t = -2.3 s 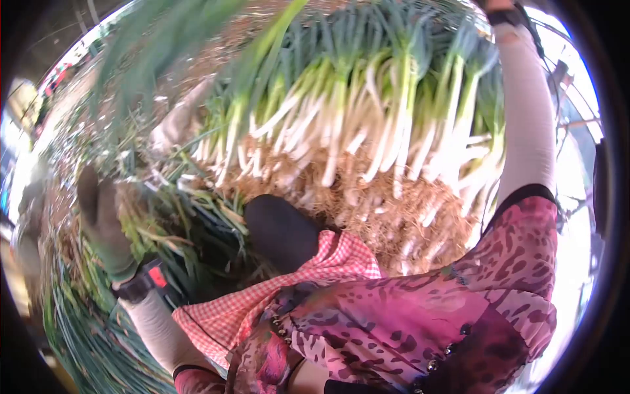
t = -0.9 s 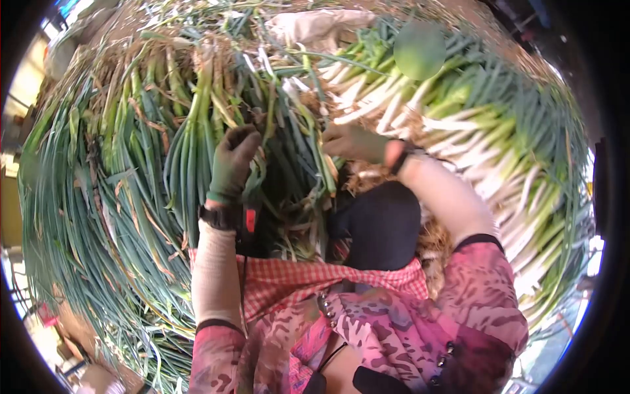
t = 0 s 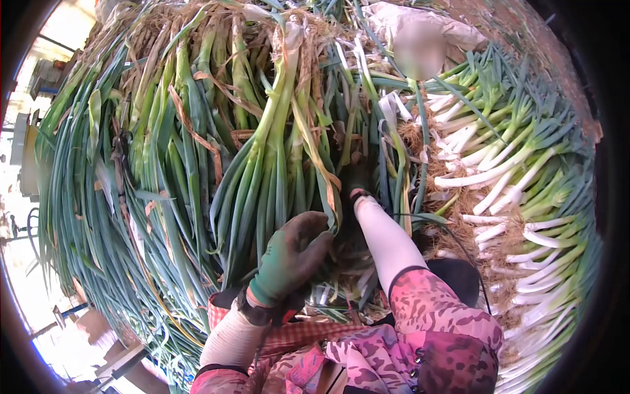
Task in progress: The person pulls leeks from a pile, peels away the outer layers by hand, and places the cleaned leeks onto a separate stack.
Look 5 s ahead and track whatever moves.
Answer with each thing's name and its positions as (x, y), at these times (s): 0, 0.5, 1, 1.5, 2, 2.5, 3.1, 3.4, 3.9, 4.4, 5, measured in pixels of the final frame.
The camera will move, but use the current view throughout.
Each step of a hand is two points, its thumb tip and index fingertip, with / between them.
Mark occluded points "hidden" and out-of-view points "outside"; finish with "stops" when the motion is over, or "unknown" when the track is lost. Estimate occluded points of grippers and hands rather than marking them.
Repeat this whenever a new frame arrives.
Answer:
bunch of leeks: hidden (383, 148) (377, 148) (369, 128) (378, 143) (328, 195) (302, 196) (313, 200) (314, 226) (299, 229) (321, 219)
left hand: (329, 238)/(324, 220) (333, 204)/(329, 190) (358, 199)/(349, 181) (336, 200)/(327, 183) (373, 204)/(360, 178) (320, 176)/(323, 171) (308, 170)/(316, 175) (331, 186)/(331, 178) (326, 206)/(342, 214) (316, 220)/(329, 199) (341, 208)/(332, 192)
right hand: (352, 161)/(361, 156) (376, 169)/(372, 168) (364, 132)/(377, 114) (354, 109)/(358, 109) (373, 133)/(366, 127) (363, 191)/(360, 180) (442, 113)/(441, 111) (328, 252)/(325, 243) (381, 168)/(361, 132) (487, 74)/(481, 60) (303, 196)/(309, 167)

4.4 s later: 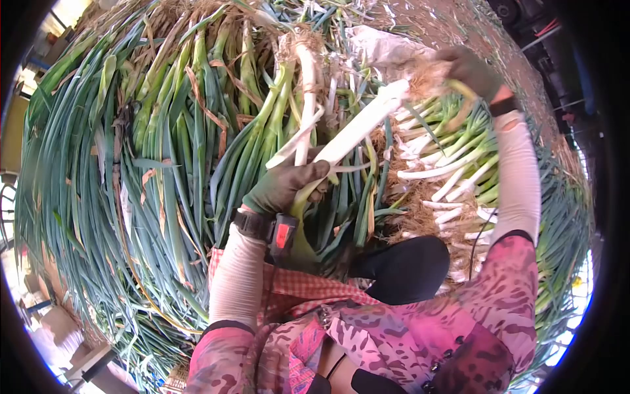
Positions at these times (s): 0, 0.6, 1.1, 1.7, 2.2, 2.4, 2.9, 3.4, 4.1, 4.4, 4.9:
bunch of leeks: (310, 177) (319, 180) (312, 174) (301, 177) (300, 173) (317, 176) (285, 161) (287, 150) (287, 153) (287, 156) (288, 167)
single leek: hidden hidden hidden hidden hidden hidden hidden hidden (347, 114) (345, 111) (297, 155)
left hand: (328, 164)/(331, 159) (332, 174)/(324, 165) (323, 156)/(323, 158) (306, 149)/(314, 134) (317, 162)/(316, 162) (334, 171)/(335, 166) (296, 143)/(292, 144) (301, 154)/(298, 152) (301, 161)/(293, 160) (298, 146)/(296, 141) (303, 162)/(303, 141)
right hand: (442, 85)/(438, 76) (315, 152)/(314, 138) (418, 59)/(409, 52) (388, 105)/(373, 103) (383, 95)/(373, 87) (357, 112)/(346, 98) (369, 188)/(365, 181) (340, 78)/(346, 76) (333, 121)/(339, 121) (340, 108)/(339, 114) (353, 84)/(336, 74)

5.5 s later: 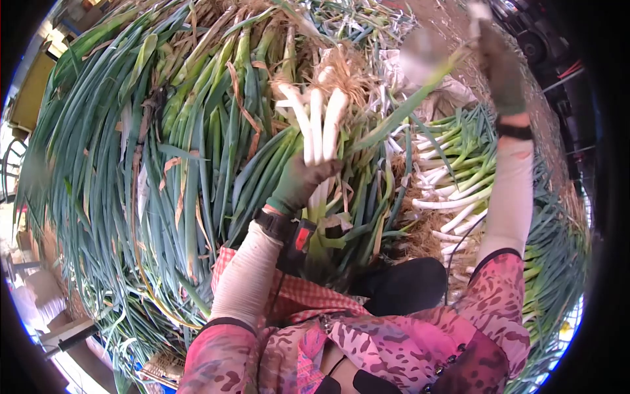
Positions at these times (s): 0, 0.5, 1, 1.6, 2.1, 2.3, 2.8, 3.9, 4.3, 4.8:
bunch of leeks: (319, 177) (306, 177) (293, 177) (297, 181) (340, 210) (364, 273) hidden outside outside outside
left hand: (336, 167)/(333, 156) (318, 155)/(317, 150) (293, 145)/(294, 137) (297, 143)/(301, 138) (334, 165)/(344, 157) (399, 217)/(379, 151) unknown
right hand: (481, 47)/(476, 27) (323, 179)/(321, 174) (392, 209)/(383, 197) (326, 209)/(323, 189) (344, 257)/(347, 236) (367, 264)/(367, 254) (375, 301)/(372, 297) (425, 340)/(434, 341) (405, 324)/(395, 304) (390, 322)/(377, 303)

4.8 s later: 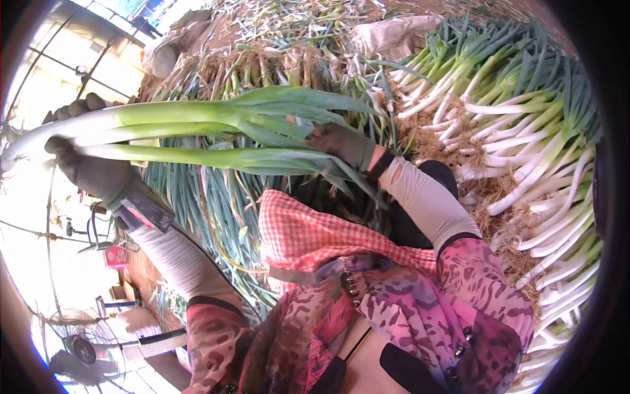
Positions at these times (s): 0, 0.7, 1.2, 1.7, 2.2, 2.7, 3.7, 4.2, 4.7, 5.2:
bunch of leeks: (192, 130) (146, 126) (285, 133) (281, 145) (269, 155) (295, 161) (278, 130) (417, 140) (413, 130) (458, 128)
left hand: (52, 145)/(71, 120) (142, 67)/(129, 49) (328, 113)/(322, 71) (305, 140)/(302, 104) (290, 152)/(299, 123) (318, 151)/(305, 120) (291, 142)/(293, 125) (413, 166)/(425, 142) (410, 161)/(417, 130) (441, 145)/(456, 104)
right hand: (306, 152)/(298, 146) (277, 106)/(256, 78) (315, 66)/(307, 14) (397, 14)/(396, 14) (342, 94)/(327, 79) (354, 101)/(349, 103) outside (508, 115)/(508, 73) unknown

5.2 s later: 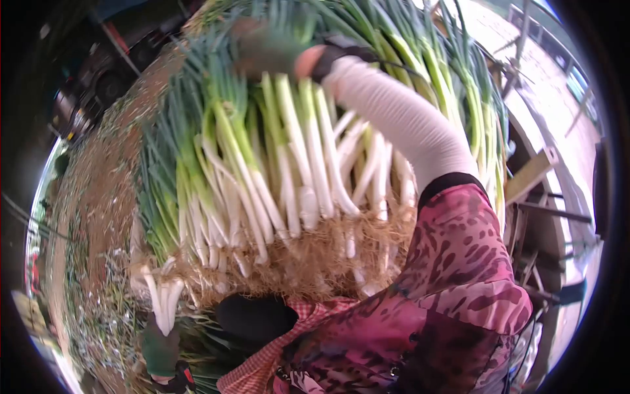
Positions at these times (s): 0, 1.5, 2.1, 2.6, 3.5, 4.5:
bunch of leeks: hidden hidden hidden hidden (206, 325) (221, 331)
left hand: (173, 331)/(150, 314) (172, 325)/(161, 317) (154, 360)/(152, 358) (179, 385)/(177, 385) (187, 384)/(182, 382) (182, 365)/(181, 364)
right hand: (234, 68)/(230, 36) (474, 136)/(477, 129) (138, 244)/(133, 237) (196, 334)/(197, 333) (191, 330)/(193, 322) (206, 331)/(208, 331)

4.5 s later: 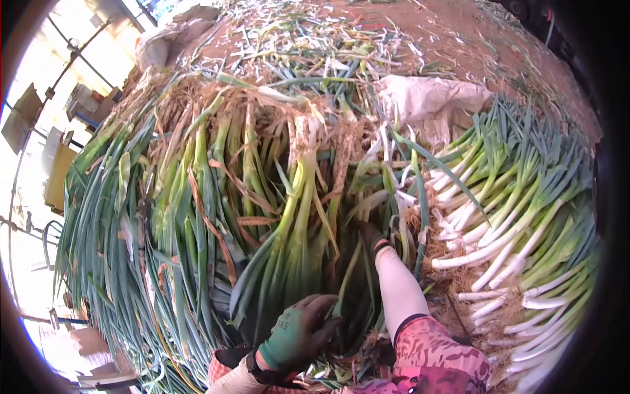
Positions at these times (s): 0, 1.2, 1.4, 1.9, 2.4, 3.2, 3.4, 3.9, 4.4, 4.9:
bunch of leeks: (356, 246) (363, 273) (341, 314) (340, 334) (323, 338) (292, 347) (283, 360) (292, 350) (290, 357) (299, 364)
left hand: (341, 321)/(335, 300) (339, 326)/(325, 301) (337, 309)/(330, 296) (300, 314)/(300, 309) (316, 340)/(327, 319) (290, 353)/(303, 321) (285, 362)/(301, 332) (288, 350)/(315, 330) (301, 369)/(316, 339) (299, 361)/(323, 343)
right hand: (355, 222)/(352, 220) (368, 262)/(361, 259) (344, 320)/(337, 312) (384, 321)/(376, 309) (315, 345)/(323, 326) (307, 356)/(313, 330) (340, 376)/(355, 332) (302, 357)/(307, 330) (550, 112)/(524, 74) (298, 341)/(308, 317)

